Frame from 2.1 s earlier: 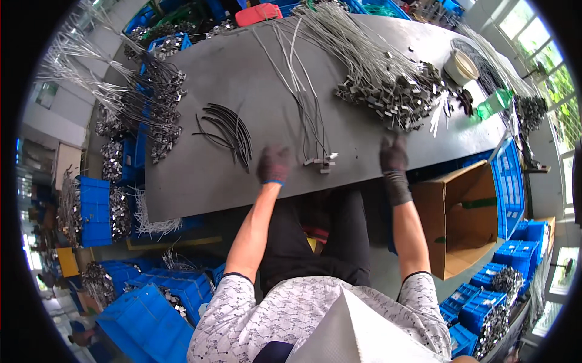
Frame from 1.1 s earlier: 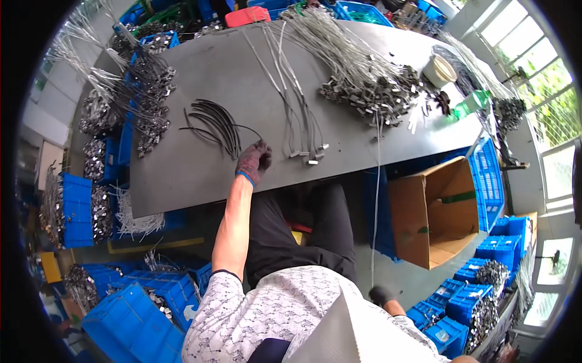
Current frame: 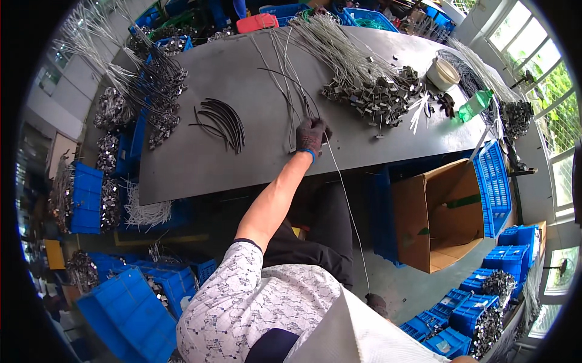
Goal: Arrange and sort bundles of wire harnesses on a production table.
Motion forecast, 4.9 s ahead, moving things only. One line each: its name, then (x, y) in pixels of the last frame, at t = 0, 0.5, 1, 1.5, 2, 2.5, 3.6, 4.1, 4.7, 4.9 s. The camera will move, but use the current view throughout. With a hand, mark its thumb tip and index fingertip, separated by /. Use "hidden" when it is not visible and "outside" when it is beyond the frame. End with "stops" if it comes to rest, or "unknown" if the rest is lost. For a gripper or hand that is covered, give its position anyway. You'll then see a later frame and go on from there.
gray wire with metal connector: (348, 201) (330, 158) (350, 163) (355, 163) (332, 169) (304, 99) hidden hidden hidden hidden
black sleeve tube: (291, 80) (312, 120) (307, 109) (300, 98) (304, 101) (315, 127) hidden hidden hidden hidden
gray wire with metal connector: hidden hidden hidden hidden hidden hidden (379, 118) (387, 181) (371, 187) (362, 209)
black sleeve tube: hidden hidden hidden hidden hidden hidden hidden (265, 117) (357, 152) (366, 161)
left hand: (322, 120)/(322, 124) (331, 148)/(331, 151) (325, 126)/(325, 130) (313, 110)/(313, 113) (309, 113)/(310, 116) (326, 163)/(330, 161) (243, 152)/(241, 156) (287, 137)/(287, 138) (368, 182)/(367, 188) (376, 178)/(377, 181)
right hand: (369, 300)/(368, 299) (347, 187)/(354, 176) (356, 183)/(368, 174) (381, 211)/(382, 213) (348, 232)/(350, 234) (339, 151)/(331, 155) (373, 166)/(373, 170) (368, 307)/(369, 304) (358, 302)/(358, 298) (353, 321)/(354, 316)

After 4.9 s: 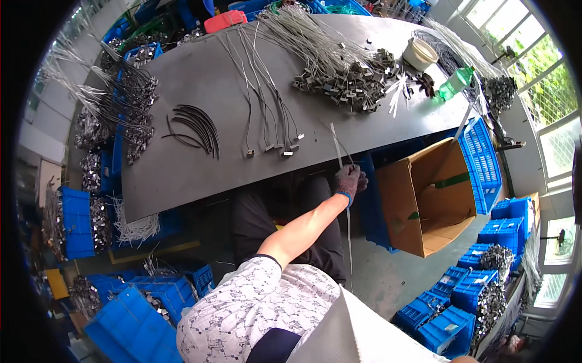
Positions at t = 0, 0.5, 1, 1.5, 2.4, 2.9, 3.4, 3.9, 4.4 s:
gray wire with metal connector: (347, 200) (332, 190) (337, 193) (332, 189) hidden hidden hidden hidden hidden
black sleeve tube: (346, 151) (296, 142) (253, 74) (300, 125) hidden hidden hidden hidden hidden
gray wire with metal connector: hidden hidden hidden hidden hidden (355, 110) (366, 176) (331, 180) (327, 174)
black sleeve tube: hidden hidden hidden hidden hidden hidden (263, 114) (252, 81) (288, 95)
left hand: (358, 166)/(359, 170) (323, 164)/(325, 167) (295, 100)/(298, 105) (326, 169)/(325, 171) (233, 142)/(226, 146) (222, 157)/(220, 160) (290, 135)/(292, 135) (291, 98)/(294, 102) (307, 119)/(307, 121)
right hand: (352, 312)/(353, 307) (358, 292)/(355, 288) (365, 299)/(363, 298) (363, 281)/(359, 278) (343, 116)/(356, 108) (345, 153)/(343, 153) (358, 302)/(357, 297) (365, 293)/(364, 293) (361, 277)/(359, 275)

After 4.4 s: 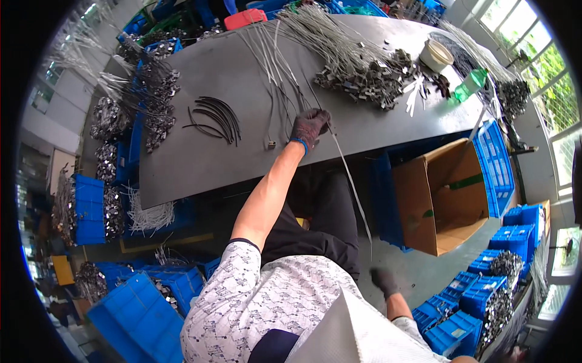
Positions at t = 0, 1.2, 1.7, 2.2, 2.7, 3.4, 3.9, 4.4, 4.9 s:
gray wire with metal connector: hidden hidden hidden (382, 114) (370, 183) (349, 189) (316, 74) hidden hidden
black sleeve tube: hidden hidden (229, 119) (228, 117) (325, 125) (257, 74) (341, 124) hidden hidden
left hand: (328, 113)/(328, 115) (238, 139)/(231, 142) (243, 152)/(241, 152) (249, 143)/(248, 145) (347, 145)/(347, 145) (308, 107)/(310, 111) (352, 175)/(351, 175) (240, 135)/(235, 143) (235, 136)/(230, 139)
right hand: (374, 274)/(372, 272) (360, 100)/(367, 101) (382, 119)/(394, 117) (383, 167)/(380, 167) (366, 303)/(366, 300) (377, 290)/(377, 288) (360, 188)/(362, 179) (357, 121)/(368, 117) (360, 109)/(366, 110)

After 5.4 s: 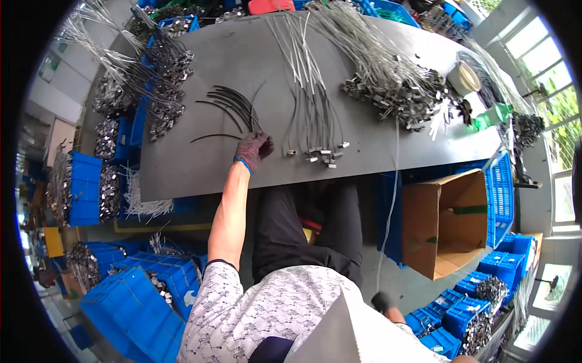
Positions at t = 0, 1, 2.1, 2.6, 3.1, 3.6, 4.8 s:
gray wire with metal connector: (397, 172) (356, 203) hidden hidden hidden hidden hidden
black sleeve tube: (253, 104) (286, 76) hidden hidden hidden hidden hidden
gray wire with metal connector: hidden hidden hidden hidden (399, 131) (392, 202) (353, 125)
black sleeve tube: hidden hidden hidden (256, 96) (249, 97) (241, 106) (358, 147)
left hand: (266, 132)/(267, 134) (338, 106)/(338, 112) (310, 141)/(310, 146) (256, 138)/(251, 141) (260, 137)/(257, 138) (270, 134)/(270, 134) (371, 196)/(369, 194)
right hand: (374, 297)/(376, 297) (368, 302)/(367, 301) (376, 124)/(380, 126) (377, 132)/(380, 129) (378, 184)/(380, 183) (366, 317)/(367, 315) (375, 245)/(377, 240)

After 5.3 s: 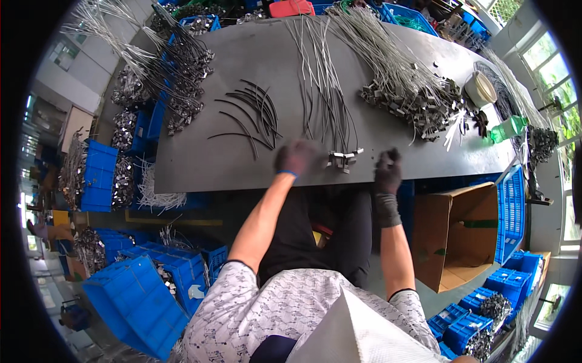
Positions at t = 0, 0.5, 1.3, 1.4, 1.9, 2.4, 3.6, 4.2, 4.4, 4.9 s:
gray wire with metal connector: hidden (414, 125) (384, 175) (378, 203) (375, 169) (346, 94) hidden hidden hidden hidden
black sleeve tube: hidden (240, 126) (365, 127) (336, 92) (369, 136) (355, 128) hidden hidden hidden hidden
gray wire with metal connector: hidden hidden hidden hidden hidden hidden (411, 151) (393, 176) (378, 172) (370, 199)
black sleeve tube: (238, 134) (238, 134) (238, 134) (238, 134) (238, 134) (238, 134) (242, 128) (358, 132) (369, 136) (303, 84)
left hand: (308, 148)/(305, 146) (259, 156)/(255, 157) (385, 149)/(385, 149) (371, 126)/(372, 130) (381, 173)/(379, 173) (353, 158)/(352, 162) (262, 150)/(261, 154) (371, 152)/(371, 155) (384, 163)/(383, 166) (348, 110)/(349, 114)
right hand: (383, 153)/(394, 148) (405, 159)/(401, 162) (368, 297)/(369, 293) (371, 303)/(371, 301) (375, 271)/(377, 269) (375, 154)/(376, 149) (396, 231)/(397, 226) (365, 298)/(365, 294) (370, 284)/(369, 280) (375, 301)/(375, 299)

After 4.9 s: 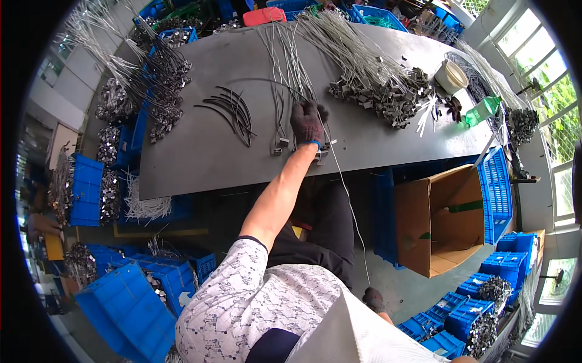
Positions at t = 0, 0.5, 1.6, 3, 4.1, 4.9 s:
gray wire with metal connector: (346, 189) (347, 189) (317, 101) hidden hidden hidden
black sleeve tube: (268, 80) (294, 99) (335, 135) hidden hidden hidden
gray wire with metal connector: hidden hidden hidden (388, 122) (355, 183) (331, 82)
black sleeve tube: hidden hidden hidden (220, 114) (295, 73) (342, 127)
left hand: (314, 103)/(315, 106) (324, 126)/(324, 128) (349, 171)/(349, 171) (255, 149)/(253, 150) (332, 98)/(336, 103) (352, 170)/(352, 169)
right hand: (366, 294)/(366, 292) (367, 277)/(367, 274) (356, 165)/(357, 161) (373, 167)/(373, 167) (363, 299)/(362, 297) (360, 162)/(361, 156)

